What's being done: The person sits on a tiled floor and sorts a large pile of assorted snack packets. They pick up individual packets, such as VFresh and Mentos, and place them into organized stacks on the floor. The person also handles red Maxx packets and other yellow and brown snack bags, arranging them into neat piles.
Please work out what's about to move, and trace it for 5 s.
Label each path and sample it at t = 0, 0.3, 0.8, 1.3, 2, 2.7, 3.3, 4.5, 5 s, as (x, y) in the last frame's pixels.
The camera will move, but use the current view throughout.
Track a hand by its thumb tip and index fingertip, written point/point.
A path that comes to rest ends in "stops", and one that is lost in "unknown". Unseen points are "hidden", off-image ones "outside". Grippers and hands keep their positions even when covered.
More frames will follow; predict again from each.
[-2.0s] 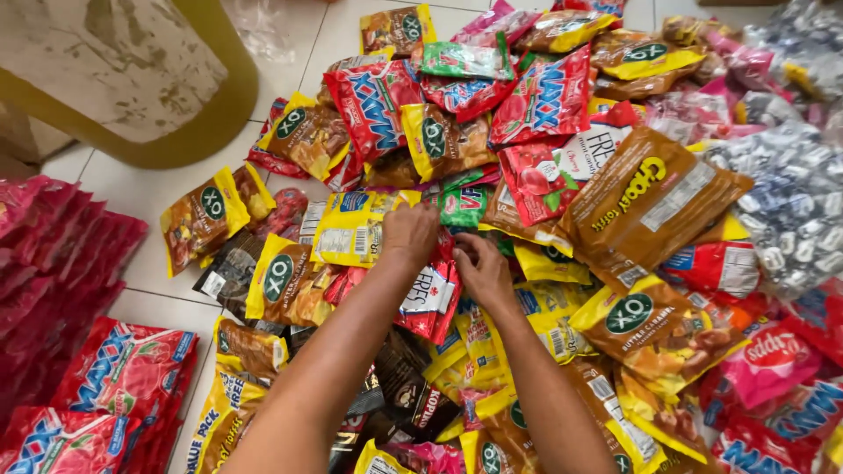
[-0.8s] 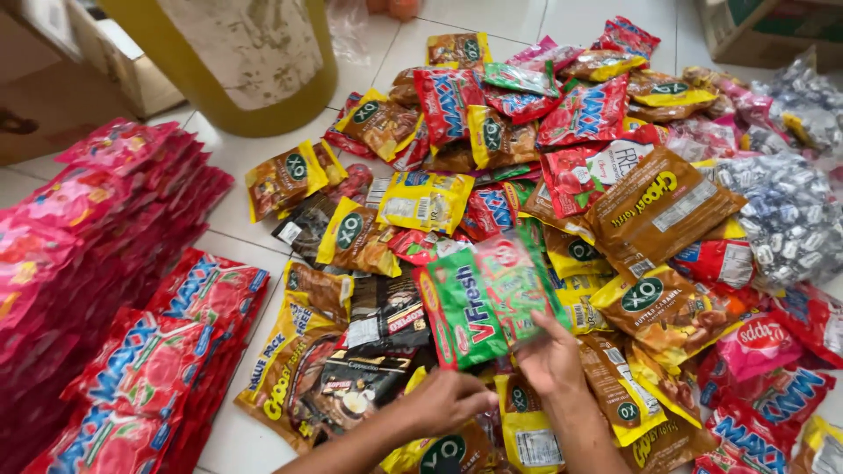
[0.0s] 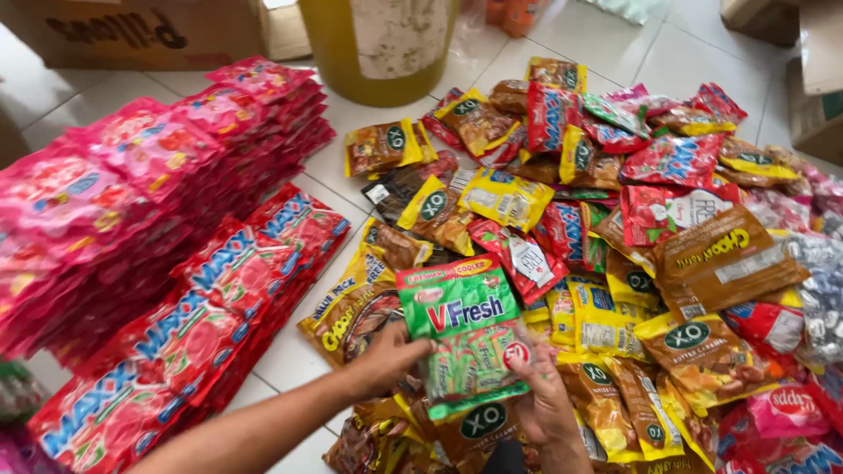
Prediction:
green VFresh candy packet: (465, 336) (398, 325) (264, 326) (84, 293) outside outside outside hidden hidden
left hand: (435, 346)/(445, 343) (371, 350)/(369, 302) (203, 392)/(178, 303) (43, 359)/outside outside outside (111, 464)/(132, 412) (267, 377)/(279, 365) (500, 270)/(506, 250)
right hand: (520, 361)/(520, 327) (454, 362)/(452, 326) (369, 332)/(362, 295) (224, 295)/(212, 248) outside (10, 403)/(9, 370) (159, 453)/(154, 432) (294, 372)/(272, 329) (525, 264)/(548, 248)

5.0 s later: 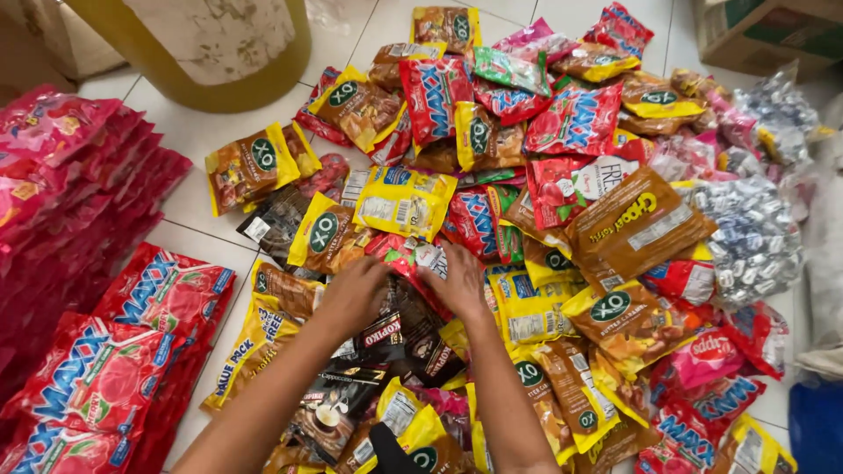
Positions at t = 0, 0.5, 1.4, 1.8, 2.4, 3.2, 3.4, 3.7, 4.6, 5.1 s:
green VFresh candy packet: hidden (402, 254) (402, 254) (407, 263) (467, 281) (386, 308) (359, 327) (290, 366) outside outside
red and white Fres cherry candy packet: (415, 263) (439, 316) (437, 351) stops
black Kopiko candy packet: (389, 329) (389, 329) (389, 329) (329, 312) stops
left hand: (384, 293)/(386, 268) (418, 325)/(418, 302) (414, 307)/(422, 295) (415, 312)/(409, 317) (427, 340)/(436, 280) (356, 319)/(365, 326) (343, 359)/(347, 332) (282, 409)/(290, 378) outside outside
right hand: (417, 271)/(441, 242) (439, 317)/(452, 305) (431, 271)/(430, 279) (420, 274)/(424, 281) (478, 295)/(468, 274) (417, 335)/(420, 308) (389, 351)/(390, 321) (338, 385)/(334, 356) outside outside

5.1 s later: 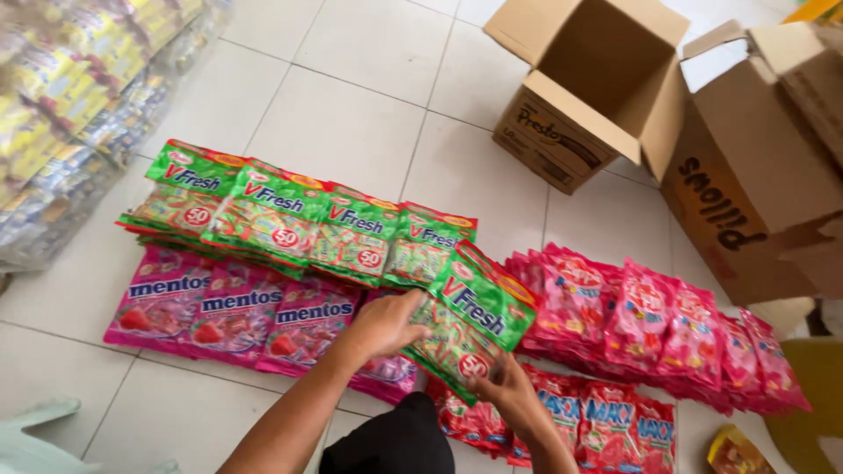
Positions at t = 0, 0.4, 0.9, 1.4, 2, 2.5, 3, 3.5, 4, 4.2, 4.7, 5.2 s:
green VFresh candy packet: (468, 320) (378, 251) (335, 222) (326, 214) (348, 239) stops
left hand: (427, 332)/(418, 302) (342, 271)/(334, 246) (304, 251)/(297, 230) (292, 253)/(284, 225) (342, 277)/(342, 267) outside (472, 407)/(479, 405) outside outside outside outside outside
right hand: (470, 379)/(475, 351) (392, 302)/(401, 290) (360, 265)/(374, 255) (354, 265)/(369, 248) (464, 389)/(464, 374) outside outside outside outside outside outside outside

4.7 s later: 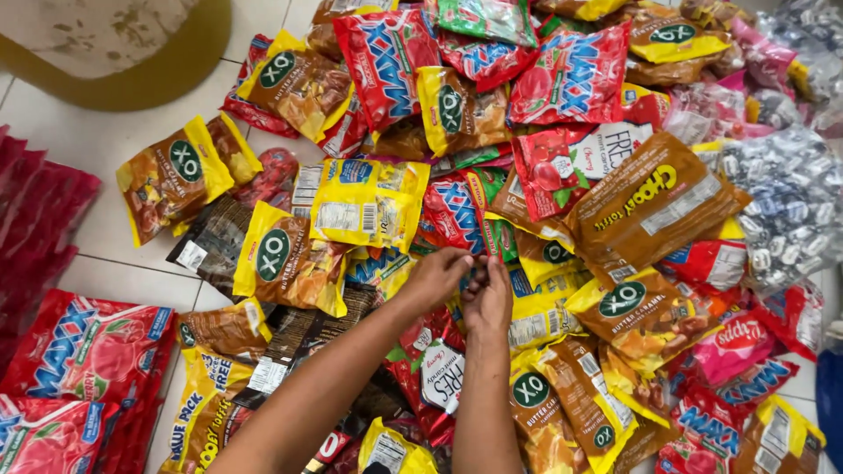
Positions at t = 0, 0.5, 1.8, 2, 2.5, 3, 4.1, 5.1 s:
green VFresh candy packet: (498, 224) (469, 252) (327, 373) (328, 359) outside outside outside outside
left hand: (469, 261)/(468, 257) (461, 270)/(455, 258) (197, 463)/(138, 433) outside/(143, 409) outside outside outside outside
right hand: (496, 260)/(486, 261) (455, 306)/(448, 309) (348, 416)/(343, 396) (334, 410)/(335, 379) outside outside outside outside

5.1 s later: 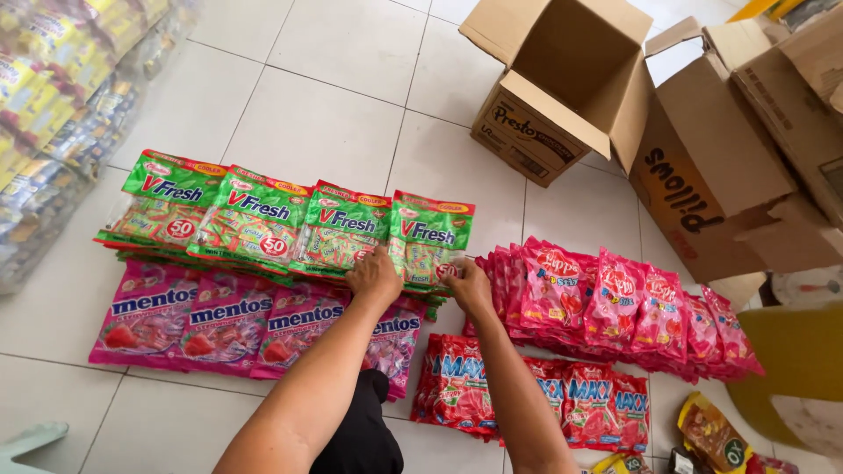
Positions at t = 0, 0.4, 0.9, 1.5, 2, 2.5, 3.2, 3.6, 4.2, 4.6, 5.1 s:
green VFresh candy packet: (429, 242) (426, 245) (423, 241) (451, 243) stops
left hand: (394, 272)/(380, 254) (392, 272)/(382, 248) (403, 266)/(393, 241) (449, 265)/(460, 249) (561, 342)/(567, 328) (631, 440)/(633, 433) outside outside outside outside outside
right hand: (444, 277)/(452, 264) (446, 274)/(456, 267) (448, 277)/(468, 271) (498, 402)/(497, 387) (564, 442)/(568, 411) outside outside outside outside outside outside

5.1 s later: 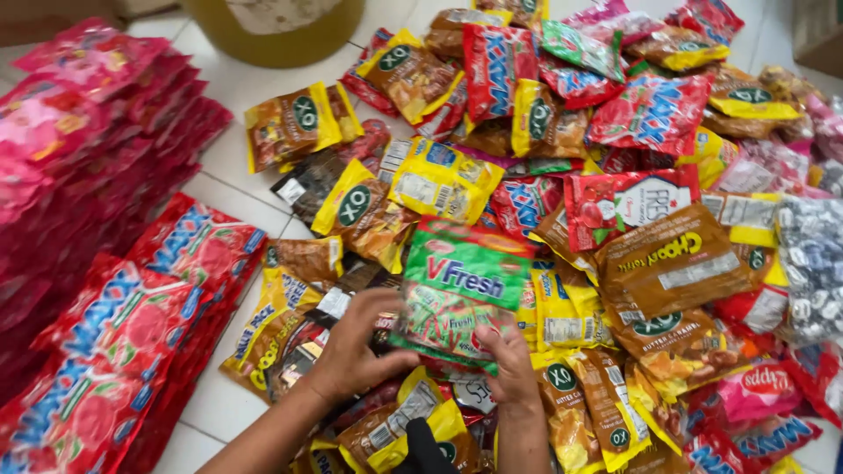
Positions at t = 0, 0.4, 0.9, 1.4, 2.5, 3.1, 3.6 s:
green VFresh candy packet: (461, 295) (401, 312) (290, 350) (135, 427) outside outside outside
left hand: (416, 358)/(405, 313) (368, 346)/(369, 314) (262, 403)/(259, 345) outside/(86, 437) outside outside outside
right hand: (480, 330)/(477, 303) (417, 350)/(418, 317) (324, 402)/(317, 353) (204, 398)/(199, 379) outside outside outside

